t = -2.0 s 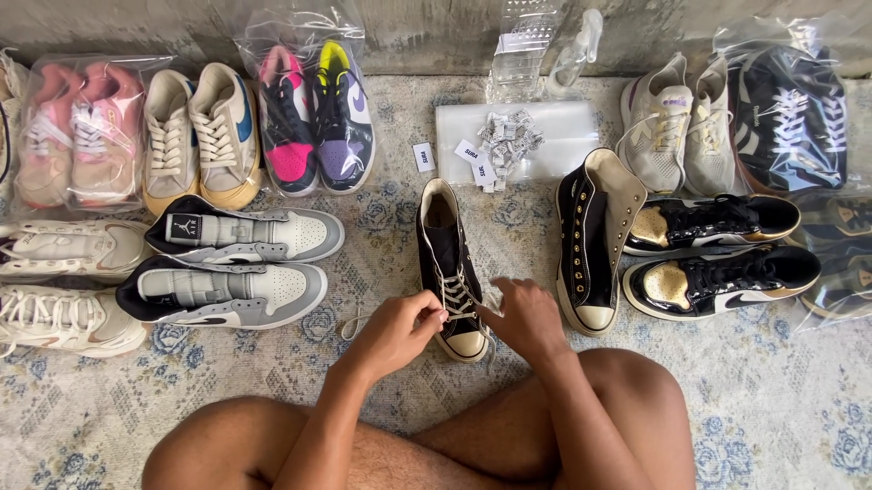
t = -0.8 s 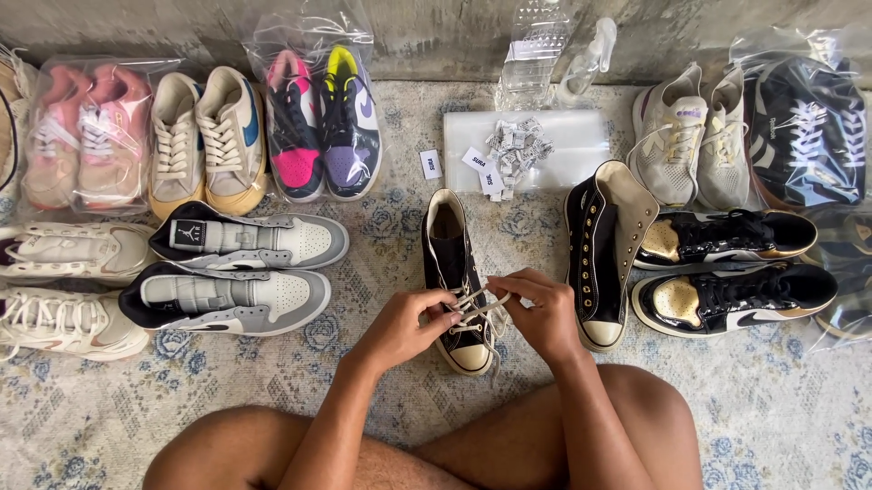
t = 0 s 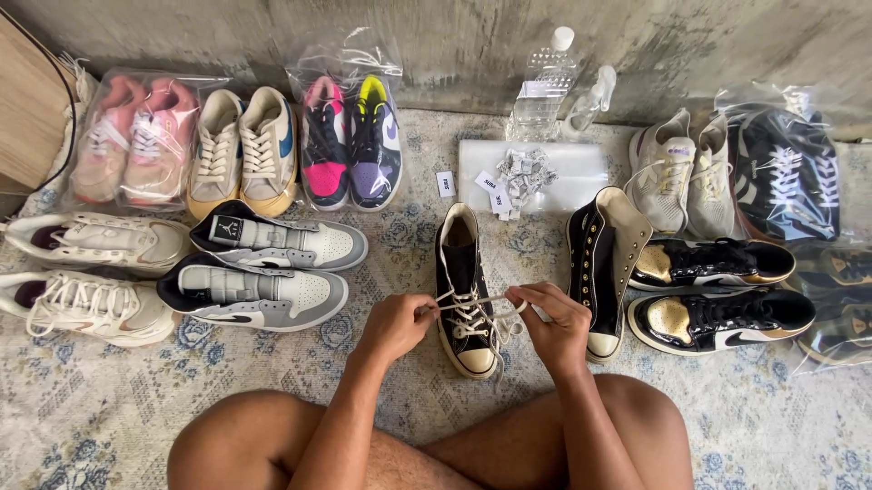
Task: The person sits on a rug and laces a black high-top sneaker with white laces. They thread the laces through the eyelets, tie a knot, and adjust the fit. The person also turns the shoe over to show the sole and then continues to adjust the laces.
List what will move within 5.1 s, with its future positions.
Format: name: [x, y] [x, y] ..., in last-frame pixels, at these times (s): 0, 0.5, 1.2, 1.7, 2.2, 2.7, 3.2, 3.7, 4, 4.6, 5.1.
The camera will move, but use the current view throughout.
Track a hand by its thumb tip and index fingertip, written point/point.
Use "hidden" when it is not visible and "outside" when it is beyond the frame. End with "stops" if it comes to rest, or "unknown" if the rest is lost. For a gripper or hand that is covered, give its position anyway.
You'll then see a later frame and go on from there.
black high-top sneaker: [466, 291] [466, 291] [466, 291] [466, 291] [466, 291] [466, 291] [456, 276] [455, 282] [456, 288] stops
left hand: [431, 313]/[435, 311] [479, 331]/[486, 308] [417, 323]/[416, 330] [383, 335]/[386, 340] [432, 317]/[441, 295] [458, 303]/[462, 321] [463, 290]/[464, 305] [464, 283]/[458, 270] [461, 279]/[462, 280] [460, 278]/[463, 279] [455, 284]/[453, 270]
right hand: [509, 294]/[511, 292] [479, 318]/[480, 315] [496, 301]/[497, 294] [516, 285]/[494, 295] [507, 281]/[480, 296] [491, 310]/[504, 265] [476, 294]/[469, 284] [477, 280]/[479, 268] [481, 281]/[481, 274] [494, 276]/[492, 266] [481, 269]/[480, 267]

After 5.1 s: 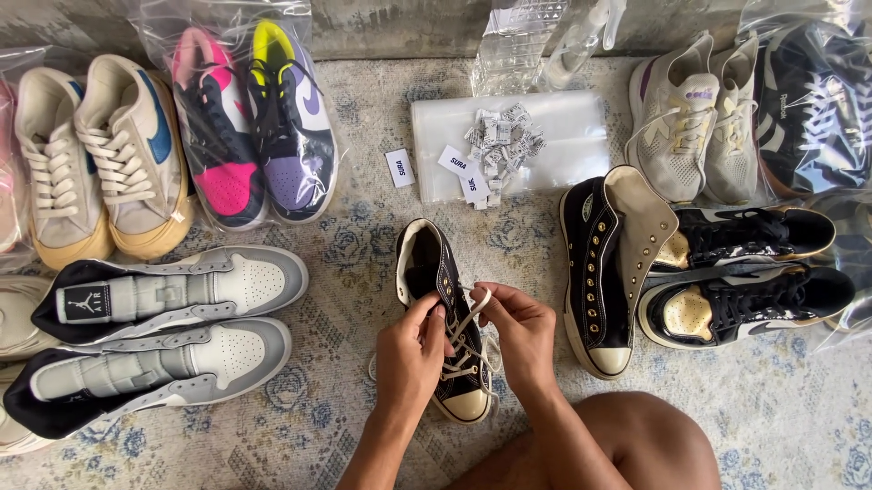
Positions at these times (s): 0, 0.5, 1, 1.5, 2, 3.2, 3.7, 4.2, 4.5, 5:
left hand: [444, 318]/[439, 295] [447, 323]/[444, 297] [450, 320]/[450, 308] [450, 320]/[448, 309] [432, 327]/[431, 316] [417, 340]/[408, 350] [406, 302]/[419, 322] [438, 311]/[432, 310] [439, 316]/[438, 319] [436, 312]/[435, 319]
right hand: [478, 298]/[475, 290] [470, 310]/[467, 302] [461, 311]/[458, 289] [469, 303]/[474, 285] [473, 300]/[474, 287] [492, 329]/[480, 281] [487, 285]/[473, 288] [481, 286]/[470, 291] [476, 291]/[468, 284] [557, 268]/[535, 255]

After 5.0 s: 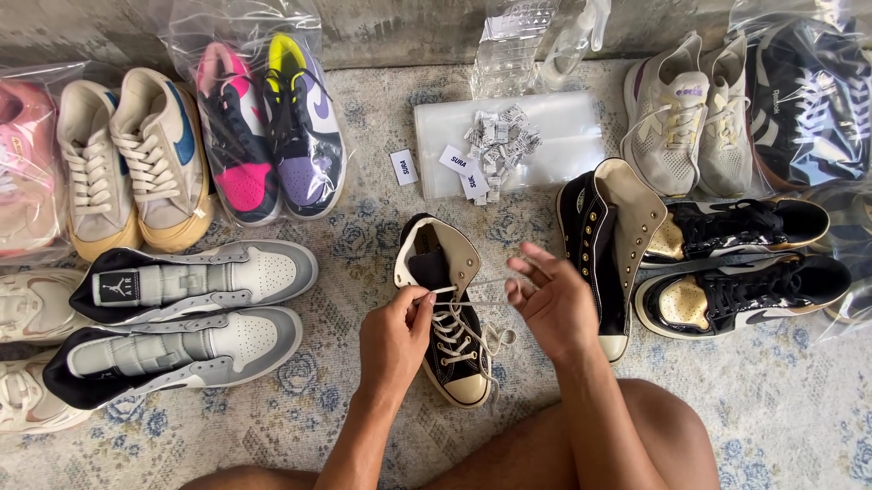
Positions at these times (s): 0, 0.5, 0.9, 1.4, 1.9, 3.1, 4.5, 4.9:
left hand: [431, 298]/[430, 304] [428, 300]/[429, 303] [425, 301]/[427, 303] [427, 305]/[429, 304] [427, 304]/[430, 303] [340, 321]/[336, 329] [433, 305]/[432, 303] [435, 305]/[435, 305]
right hand: [545, 257]/[526, 246] [593, 255]/[557, 236] [587, 255]/[560, 237] [465, 281]/[478, 269] [469, 274]/[475, 275] [475, 282]/[474, 264] [504, 268]/[495, 252] [517, 266]/[507, 251]

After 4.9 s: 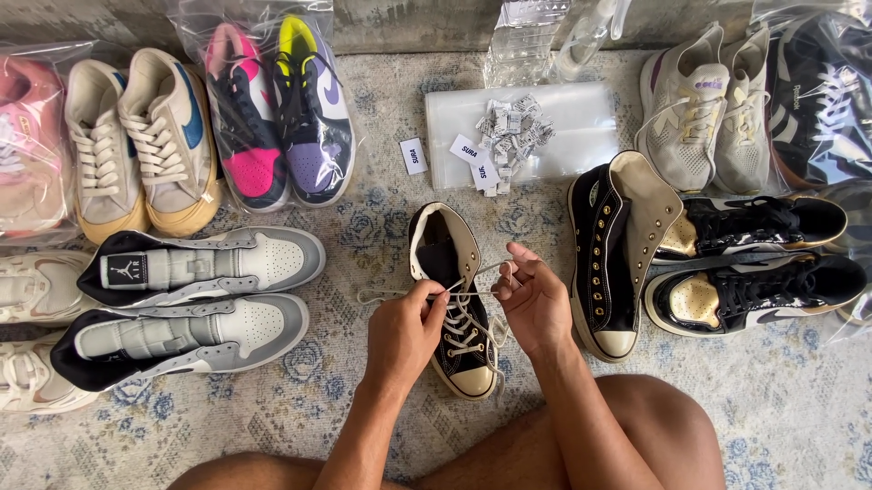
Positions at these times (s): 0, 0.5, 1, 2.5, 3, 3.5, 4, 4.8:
white shoelace: [462, 310] [451, 308] [454, 305] [467, 315] [470, 322] [450, 340] stops
left hand: [441, 299]/[441, 299] [402, 312]/[399, 316] [352, 299]/[350, 297] [447, 324]/[445, 328] [460, 354]/[454, 361] [430, 286]/[425, 302] [437, 265]/[428, 227] [448, 309]/[455, 312]
right hand: [524, 261]/[515, 246] [480, 276]/[478, 260] [462, 285]/[467, 267] [458, 346]/[458, 348] [473, 344]/[479, 344] [478, 271]/[478, 287] [465, 276]/[468, 291] [468, 302]/[433, 279]

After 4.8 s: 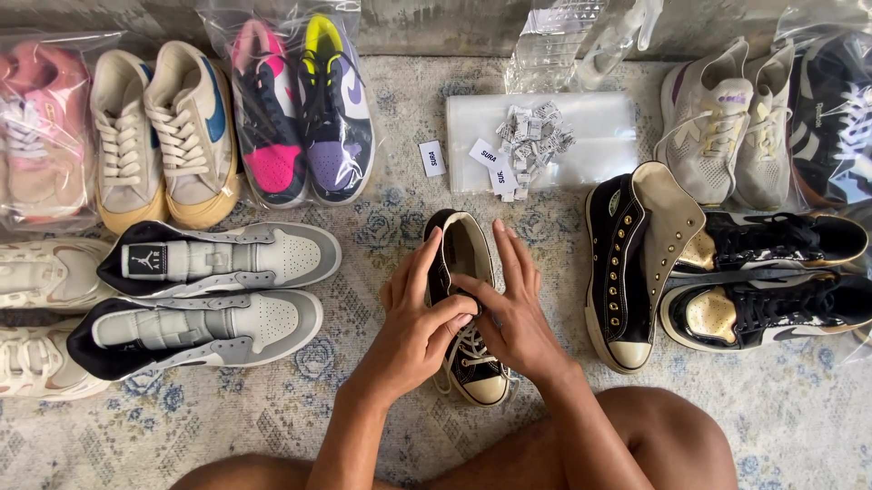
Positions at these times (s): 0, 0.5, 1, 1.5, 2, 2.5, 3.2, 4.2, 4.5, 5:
left hand: [467, 311]/[473, 314] [466, 310]/[476, 311] [461, 298]/[469, 298] [450, 277]/[452, 235] [454, 293]/[459, 281] [446, 316]/[437, 279] [448, 273]/[420, 278] [442, 287]/[433, 238] [442, 287]/[432, 238] [450, 285]/[417, 230]
right hand: [485, 305]/[451, 280] [481, 313]/[452, 288] [473, 323]/[476, 288] [480, 290]/[490, 280] [476, 280]/[489, 271] [464, 303]/[520, 244] [480, 282]/[522, 233] [494, 275]/[492, 281] [503, 271]/[491, 279] [535, 268]/[523, 283]

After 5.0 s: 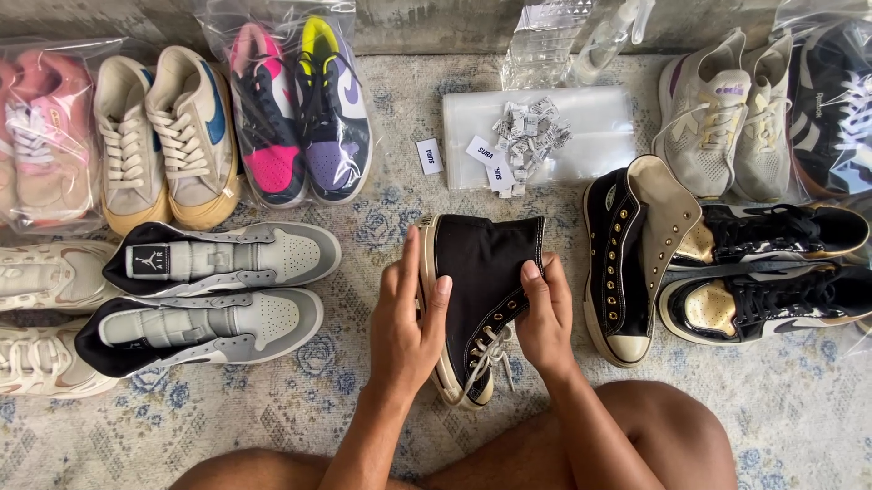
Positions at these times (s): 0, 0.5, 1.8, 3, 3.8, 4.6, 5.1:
black high-top sneaker: [477, 299] [477, 312] [476, 349] [456, 296] [449, 301] [453, 300] [452, 293]
left hand: [448, 282]/[414, 228] [460, 300]/[438, 245] [486, 404]/[471, 323] [493, 358]/[461, 299] [451, 329]/[433, 281] [463, 328]/[432, 272] [460, 351]/[428, 290]
right hand: [533, 265]/[521, 280] [537, 273]/[537, 257] [534, 369]/[545, 355] [488, 331]/[479, 299] [479, 321]/[495, 277] [477, 300]/[496, 277] [453, 320]/[468, 303]

